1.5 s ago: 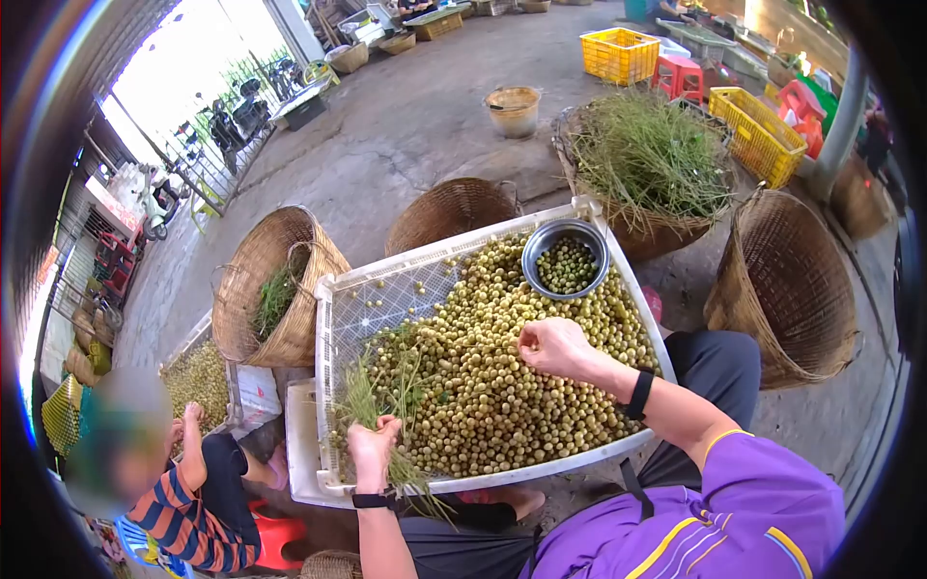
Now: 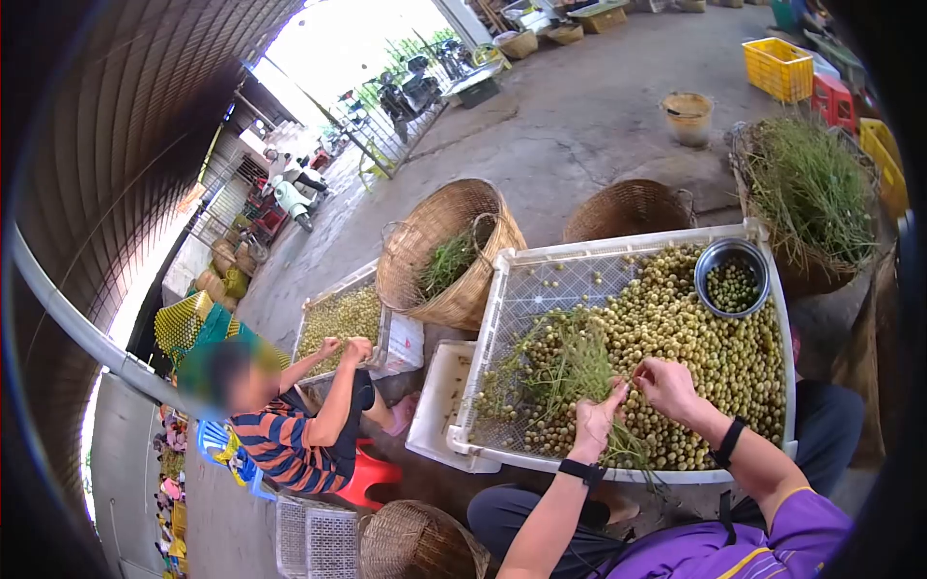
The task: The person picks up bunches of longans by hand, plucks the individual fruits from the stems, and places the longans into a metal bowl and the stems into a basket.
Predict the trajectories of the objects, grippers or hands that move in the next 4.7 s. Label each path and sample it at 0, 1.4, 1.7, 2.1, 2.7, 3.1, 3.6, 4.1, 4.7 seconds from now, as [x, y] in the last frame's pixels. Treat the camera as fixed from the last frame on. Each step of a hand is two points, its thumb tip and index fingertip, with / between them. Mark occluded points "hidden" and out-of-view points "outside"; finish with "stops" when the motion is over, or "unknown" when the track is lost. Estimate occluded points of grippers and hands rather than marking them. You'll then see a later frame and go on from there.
bunch of green longan stems: [597, 402] [610, 397] [618, 386] [628, 379] [619, 377] [610, 383] [517, 453] [521, 457] [586, 392]
left hand: [623, 386]/[623, 384] [617, 374]/[622, 381] [637, 370]/[633, 371] [647, 366]/[636, 372] [639, 367]/[631, 381] [629, 369]/[629, 378] [511, 416]/[520, 414] [520, 429]/[523, 447] [601, 388]/[600, 382]
right hand: [641, 382]/[641, 377] [665, 382]/[653, 384] [695, 354]/[688, 356] [702, 349]/[696, 349] [651, 358]/[642, 354] [646, 356]/[646, 352] [667, 365]/[661, 358] [664, 396]/[656, 391] [678, 405]/[679, 362]

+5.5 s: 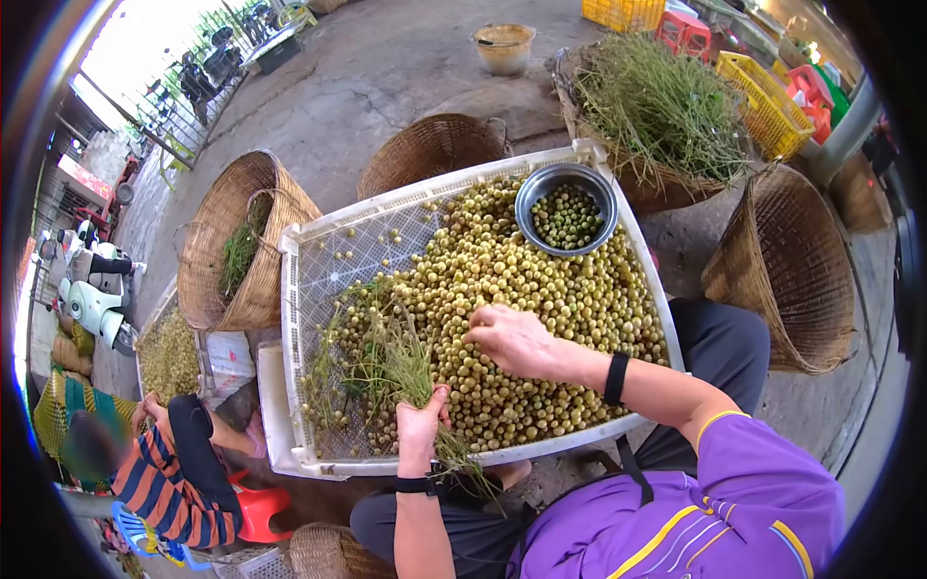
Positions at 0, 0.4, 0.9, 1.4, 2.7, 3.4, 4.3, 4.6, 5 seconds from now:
bunch of green longan stems: [424, 402] [436, 438] [442, 451] [444, 442] [439, 420] [453, 402] [415, 431] [417, 421] [417, 432]
left hand: [444, 391]/[447, 390] [455, 424]/[455, 424] [455, 436]/[457, 434] [470, 426]/[467, 418] [456, 406]/[458, 405] [467, 384]/[472, 383] [416, 403]/[423, 405] [420, 396]/[425, 397] [419, 405]/[424, 405]
right hand: [486, 346]/[473, 337] [494, 375]/[487, 366] [491, 428]/[499, 419] [479, 421]/[483, 425] [524, 388]/[513, 383] [522, 340]/[527, 338] [511, 302]/[518, 305] [470, 346]/[468, 343] [460, 349]/[457, 346]

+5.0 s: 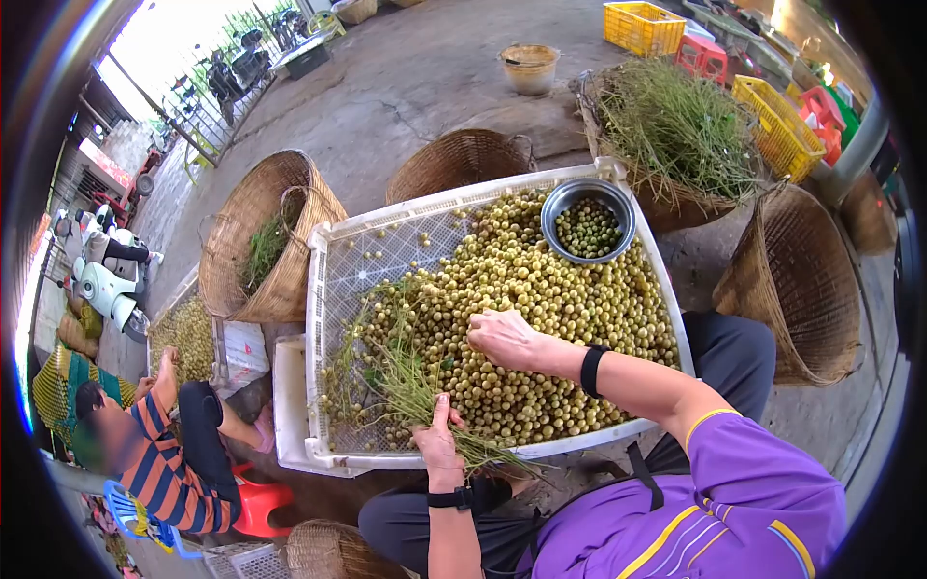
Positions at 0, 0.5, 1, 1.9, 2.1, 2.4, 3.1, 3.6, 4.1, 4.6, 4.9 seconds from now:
bunch of green longan stems: [439, 423] [472, 395] [436, 411] [470, 399] [475, 395] [445, 400] [423, 375] [414, 377] [398, 390] [438, 408] [492, 429]
left hand: [444, 396]/[448, 397] [485, 373]/[491, 377] [454, 393]/[448, 388] [483, 387]/[478, 378] [488, 388]/[487, 380] [461, 386]/[463, 385] [445, 373]/[427, 372] [434, 372]/[424, 372] [405, 365]/[412, 372] [434, 374]/[448, 387] [501, 399]/[511, 409]
right hand: [485, 346]/[482, 342] [488, 366]/[486, 372] [546, 480]/[548, 474] [512, 324]/[484, 316] [499, 296]/[485, 281] [509, 320]/[499, 302] [515, 281]/[522, 269] [523, 280]/[529, 277] [545, 290]/[560, 293] [547, 452]/[533, 438] [554, 409]/[540, 414]

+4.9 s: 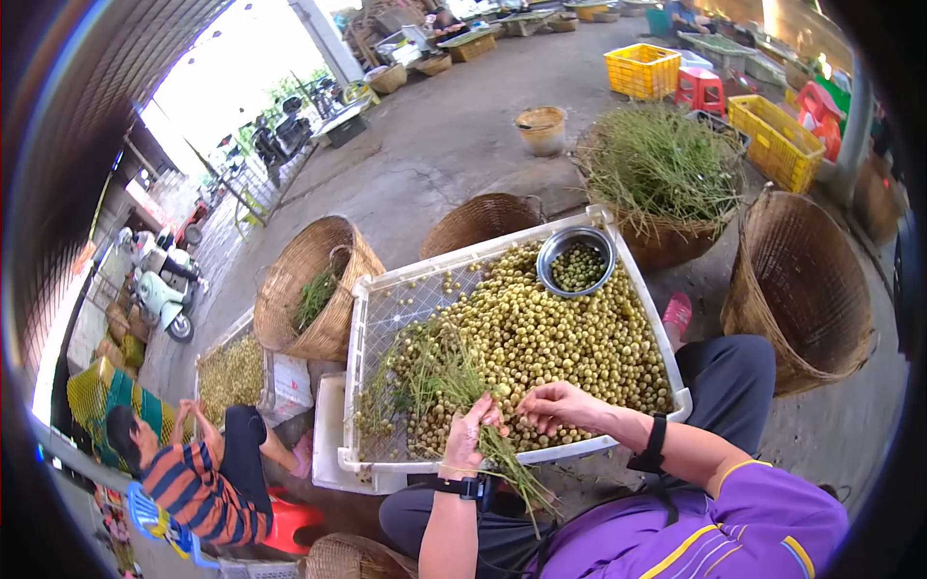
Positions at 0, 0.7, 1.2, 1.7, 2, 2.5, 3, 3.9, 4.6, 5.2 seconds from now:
bunch of green longan stems: [479, 418] [524, 449] [514, 436] [522, 425] [518, 423] [401, 418] [415, 385] [390, 400] [410, 397] [409, 372]
left hand: [486, 394]/[495, 403] [529, 421]/[542, 419] [518, 412]/[525, 418] [531, 405]/[535, 410] [518, 400]/[527, 400] [411, 393]/[411, 395] [431, 390]/[412, 382] [399, 394]/[397, 384] [419, 400]/[400, 395] [419, 401]/[407, 392]
right hand: [528, 401]/[520, 409] [554, 406]/[540, 411] [555, 386]/[544, 380] [545, 404]/[547, 403] [567, 352]/[567, 354] [585, 258]/[581, 263] [569, 462]/[572, 454] [563, 282]/[562, 278] [567, 255]/[568, 254] [548, 476]/[544, 471]

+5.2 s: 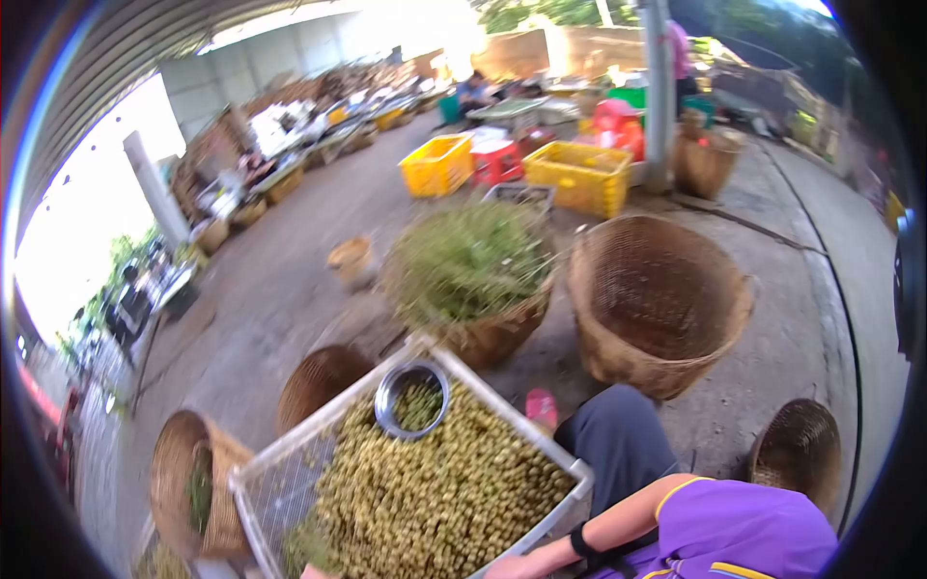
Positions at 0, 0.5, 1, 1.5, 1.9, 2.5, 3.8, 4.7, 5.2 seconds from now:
bunch of green longan stems: [310, 554] outside outside [381, 578] outside [374, 576] outside [373, 574] [376, 572]
left hand: [334, 577]/[318, 572] [304, 563]/[301, 563] [337, 565]/outside [386, 558]/[392, 562] [347, 564]/outside [361, 564]/[366, 560] [339, 568]/outside [384, 564]/[381, 564] [387, 564]/[385, 563]
right hand: outside outside [397, 521]/[393, 533] [365, 513]/[374, 523] [376, 486]/[384, 491] [367, 524]/[366, 544] [378, 515]/[368, 505] [378, 555]/[371, 537] [375, 533]/[373, 532]

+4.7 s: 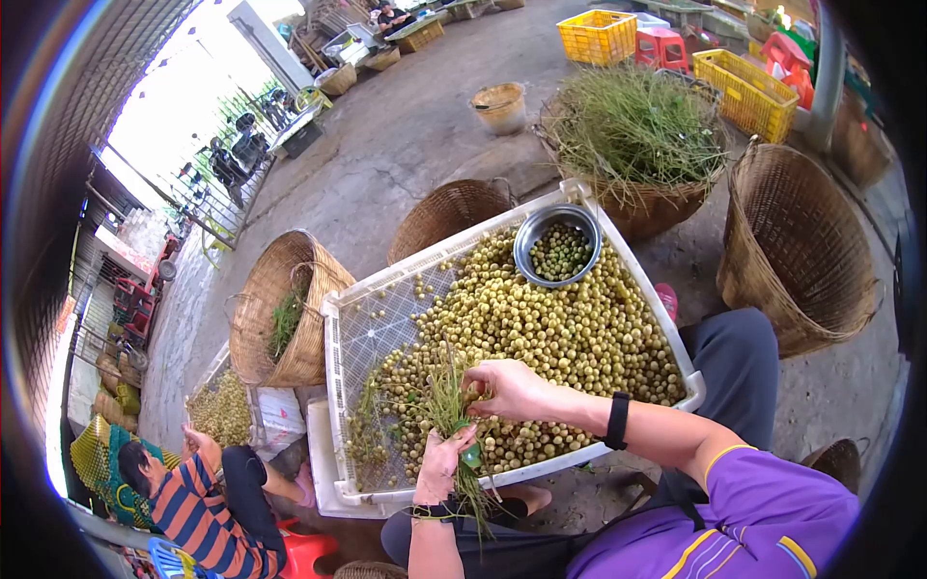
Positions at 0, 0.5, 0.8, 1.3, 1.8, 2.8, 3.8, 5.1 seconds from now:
bunch of green longan stems: [455, 434] [458, 431] [460, 426] [459, 428] [460, 419] [482, 419] [490, 420] [489, 422]
left hand: [472, 425]/[469, 423] [474, 425]/[471, 423] [479, 424]/[474, 420] [460, 406]/[466, 401] [459, 401]/[468, 397] [476, 395]/[488, 385] [492, 396]/[506, 389] [505, 417]/[503, 407]
right hand: [473, 412]/[473, 389] [479, 386]/[474, 384] [478, 399]/[479, 386] [509, 340]/[500, 346] [548, 284]/[544, 281] [507, 366]/[499, 368] [508, 402]/[513, 403] [507, 399]/[508, 399]

